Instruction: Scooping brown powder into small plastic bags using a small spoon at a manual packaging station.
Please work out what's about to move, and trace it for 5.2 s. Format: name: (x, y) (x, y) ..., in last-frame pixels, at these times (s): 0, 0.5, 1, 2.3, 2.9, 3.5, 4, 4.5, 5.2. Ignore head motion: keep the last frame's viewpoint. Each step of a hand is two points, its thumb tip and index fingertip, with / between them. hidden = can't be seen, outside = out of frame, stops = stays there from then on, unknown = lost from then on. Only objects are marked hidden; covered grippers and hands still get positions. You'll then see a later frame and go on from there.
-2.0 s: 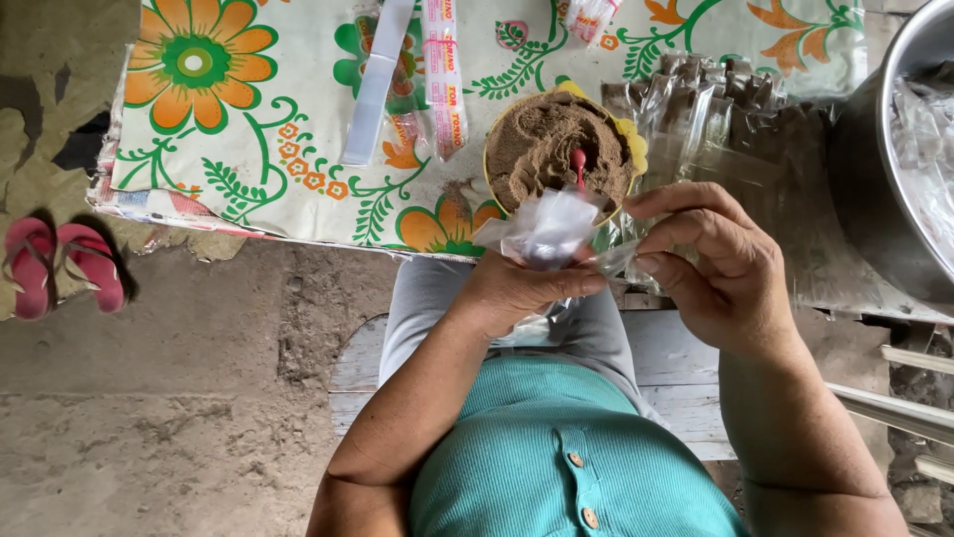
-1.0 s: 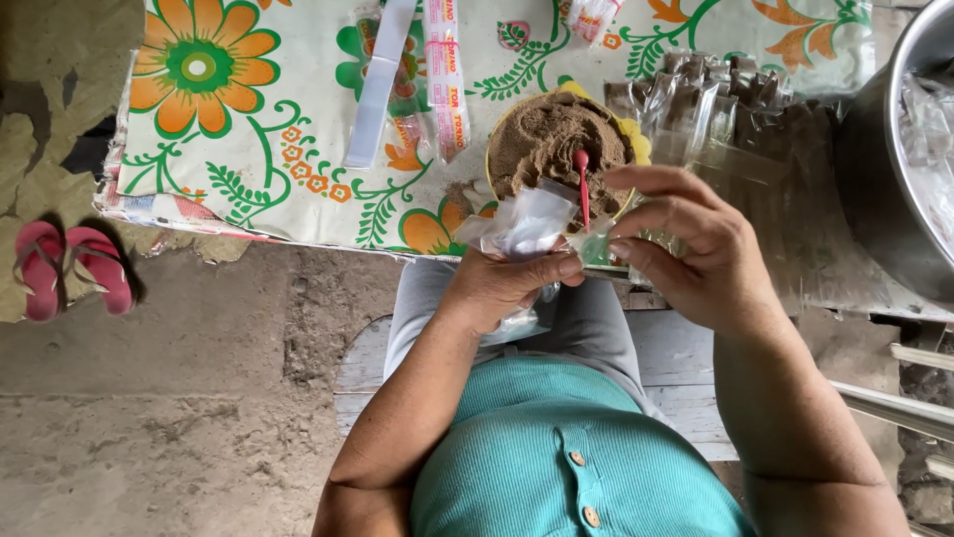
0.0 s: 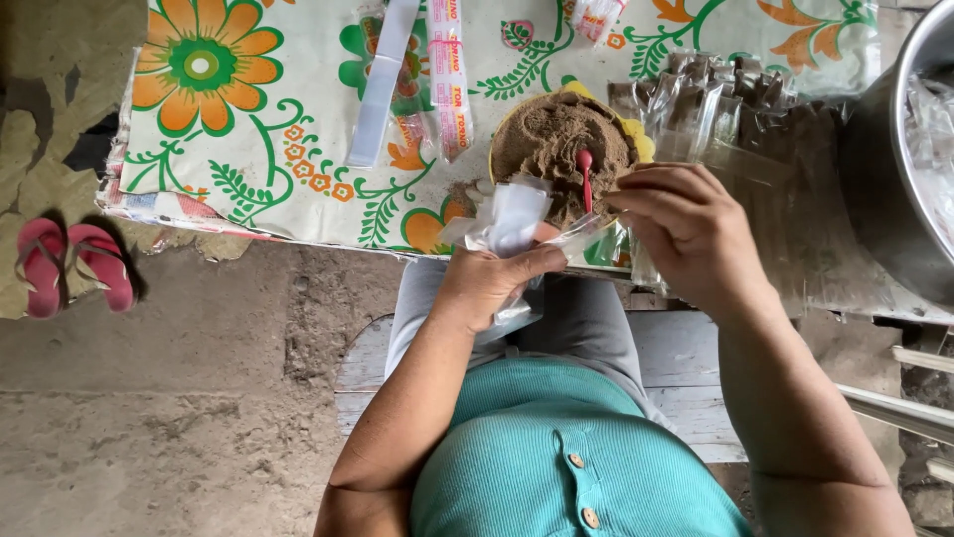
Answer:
small red plastic spoon: (586, 178) (596, 152) (570, 170) (609, 142) (592, 185) stops
bundle of empty clear plastic bags: (508, 231) (443, 224) (452, 226) (505, 205) (504, 226) (526, 237) (551, 243) (584, 255) (590, 266)
narrow clear plastic bag: (574, 237) (494, 218) (491, 240) (549, 212) (550, 244) (568, 260) (594, 269) (634, 284) (671, 301)
left hand: (559, 258)/(545, 245) (493, 238)/(484, 226) (497, 252)/(484, 236) (549, 230)/(534, 217) (548, 256)/(549, 237) (566, 273)/(564, 247) (591, 290)/(592, 264) (631, 293)/(630, 270) (628, 315)/(638, 282)
right hand: (622, 209)/(608, 198) (605, 170)/(590, 160) (576, 165)/(584, 132) (641, 174)/(624, 167) (702, 165)/(717, 101) (806, 269)/(801, 272) (810, 305)/(800, 273) outside/(923, 378) (706, 301)/(726, 304)

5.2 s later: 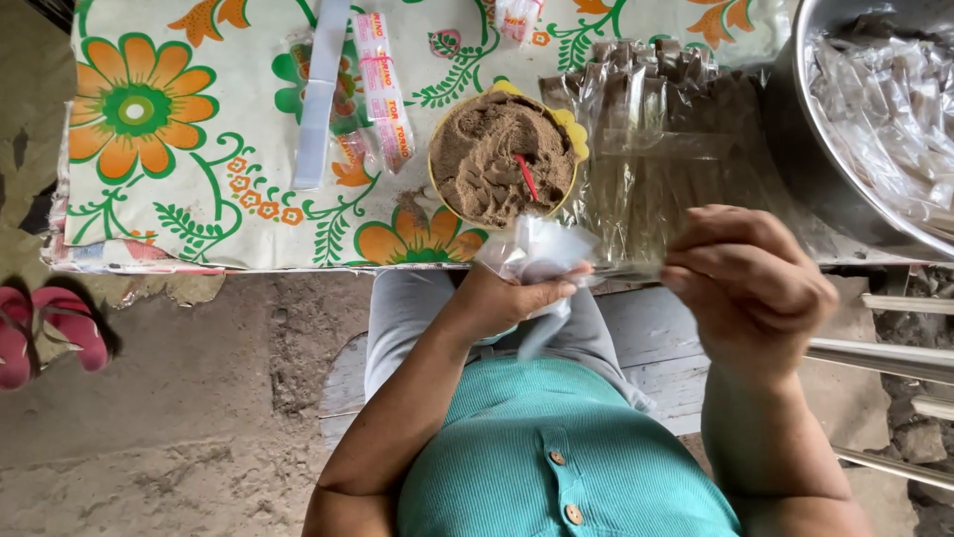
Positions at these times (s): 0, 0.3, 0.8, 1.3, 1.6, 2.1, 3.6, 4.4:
bundle of empty clear plastic bags: (537, 254) (553, 261) (589, 300) (550, 282) (537, 261) (564, 255) (565, 257) (574, 258)
narrow clear plastic bag: (611, 274) (631, 280) (721, 203) (629, 167) (589, 151) (613, 141) hidden hidden
narrow clear plastic bag: (678, 146) (678, 146) (678, 146) (678, 146) (678, 146) (678, 146) (679, 139) (774, 187)
left hand: (578, 295)/(584, 263) (611, 308)/(613, 285) (624, 344)/(637, 317) (600, 310)/(604, 299) (596, 270)/(591, 245) (608, 256)/(607, 250) (574, 276)/(594, 239) (575, 268)/(593, 235)
right hand: (637, 269)/(655, 268) (629, 286)/(643, 277) (779, 79)/(790, 114) unknown

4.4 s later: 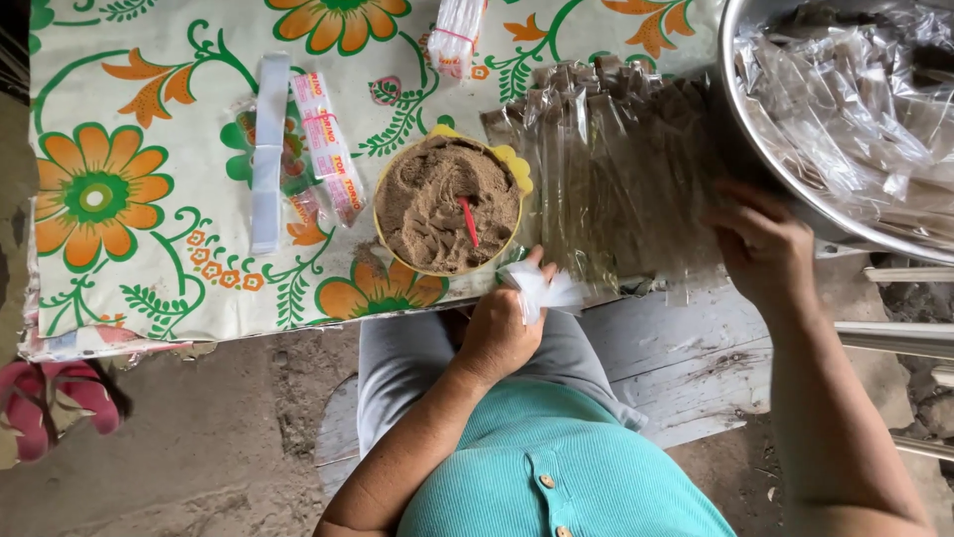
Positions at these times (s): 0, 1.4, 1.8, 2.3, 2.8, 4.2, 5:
small red plastic spoon: (468, 221) (468, 221) (468, 221) (468, 221) (468, 221) (468, 221) (513, 209)
bundle of empty clear plastic bags: (537, 289) (500, 298) (503, 290) (472, 300) (381, 293) (400, 290) (404, 277)
narrow clear plastic bag: hidden hidden hidden (510, 279) (476, 337) (449, 270) (445, 267)
left hand: (539, 300)/(552, 265) (531, 307)/(533, 268) (520, 303)/(562, 298) (521, 316)/(519, 315) (412, 279)/(436, 296) (445, 306)/(438, 277) (454, 292)/(434, 295)
right hand: (722, 214)/(703, 217) (765, 255)/(747, 252) (699, 340)/(691, 290) (521, 294)/(522, 246) (497, 290)/(509, 291) (494, 229)/(478, 209) (518, 195)/(531, 186)

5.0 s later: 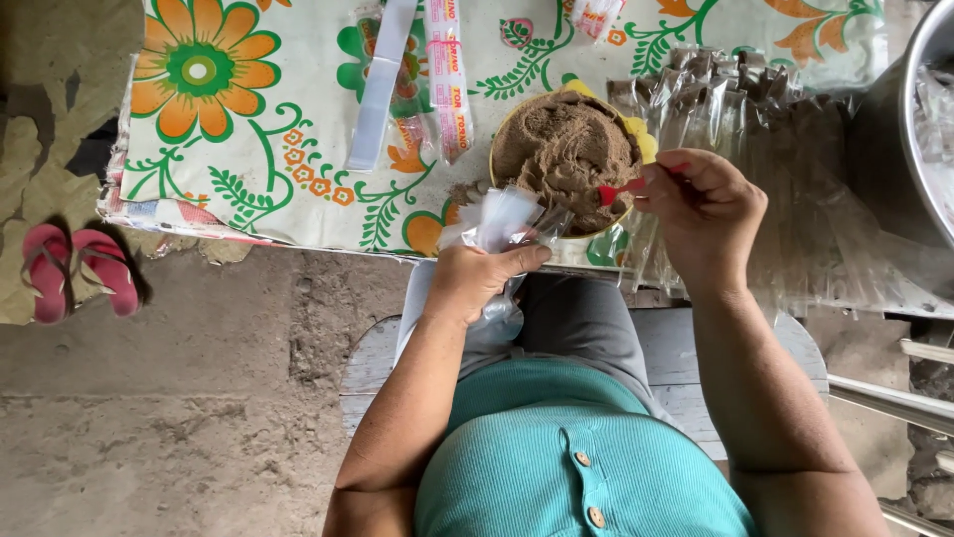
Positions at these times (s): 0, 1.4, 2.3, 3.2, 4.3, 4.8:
small red plastic spoon: (632, 185) (621, 189) (597, 181) stops
bundle of empty clear plastic bags: (498, 228) (523, 206) (544, 232) (577, 257) (569, 245) (558, 243)
narrow clear plastic bag: (543, 228) (568, 210) (621, 257) (807, 108) hidden hidden
left hand: (547, 255)/(521, 254) (571, 240)/(558, 216) (577, 264)/(578, 254) (595, 254)/(635, 268) (616, 282)/(619, 259) (617, 286)/(607, 259)
right hand: (646, 171)/(661, 165) (644, 178)/(641, 161) (630, 262)/(643, 255) (806, 235)/(805, 224) (636, 237)/(652, 245) (644, 278)/(642, 206)

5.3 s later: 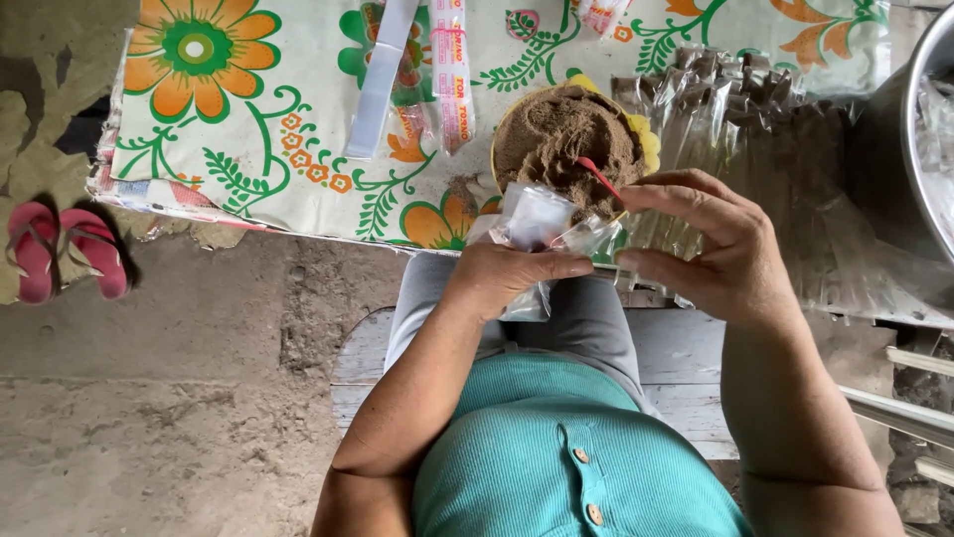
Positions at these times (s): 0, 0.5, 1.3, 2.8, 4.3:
bundle of empty clear plastic bags: (529, 227) (494, 227) (531, 231) (484, 210) (487, 208)
narrow clear plastic bag: (587, 239) (577, 266) (589, 247) (532, 211) (536, 217)
left hand: (585, 265)/(572, 236) (554, 235)/(547, 228) (582, 261)/(578, 234) (538, 240)/(518, 220) (540, 248)/(512, 218)
right hand: (617, 257)/(622, 196) (622, 230)/(629, 228) (617, 232)/(626, 230) (613, 183)/(600, 174) (611, 159)/(626, 128)

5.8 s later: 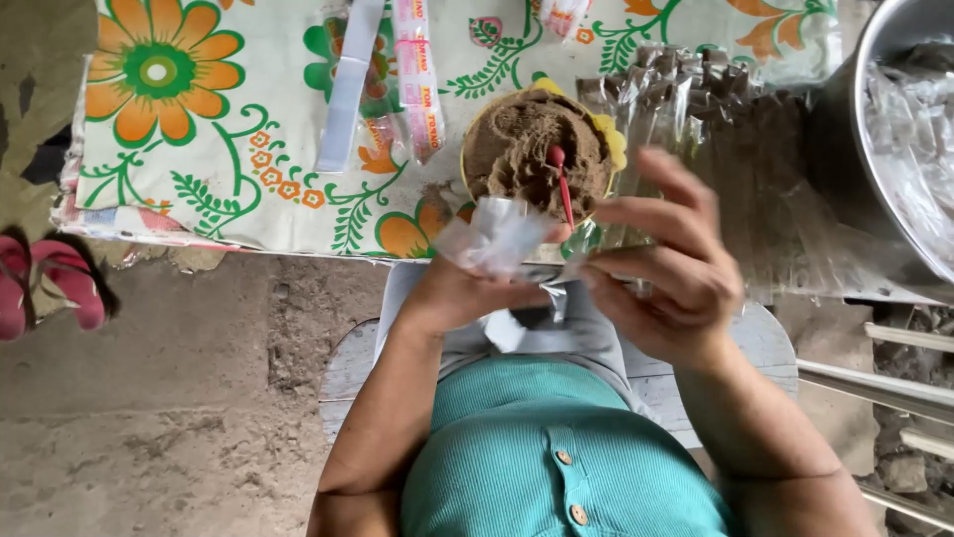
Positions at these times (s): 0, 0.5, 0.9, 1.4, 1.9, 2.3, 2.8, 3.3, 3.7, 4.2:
small red plastic spoon: (562, 183) (562, 183) (562, 183) (562, 183) (562, 183) (562, 183) (562, 183) (555, 170) (563, 162) (546, 167)
bundle of empty clear plastic bags: (498, 243) (552, 270) (535, 240) (533, 242) (523, 235) (518, 232) (509, 224) (458, 209) (444, 213) (448, 211)
narrow clear plastic bag: (560, 273) (710, 149) (657, 159) hidden hidden hidden hidden hidden hidden hidden
narrow clear plastic bag: hidden hidden hidden (594, 234) (576, 235) (574, 242) (556, 239) (500, 215) (490, 226) (498, 220)
left hand: (550, 296)/(550, 225) (590, 304)/(599, 277) (563, 246)/(585, 280) (582, 252)/(596, 215) (573, 272)/(577, 215) (564, 272)/(557, 245) (547, 264)/(537, 224) (503, 240)/(484, 211) (515, 248)/(486, 197) (504, 250)/(480, 215)
right hand: (580, 272)/(589, 263) outside/(953, 11) (636, 242)/(641, 253) (617, 259)/(616, 204) (587, 229)/(597, 231) (604, 251)/(602, 212) (627, 213)/(626, 213) (566, 201)/(546, 201) (579, 152)/(592, 132) (564, 146)/(568, 129)

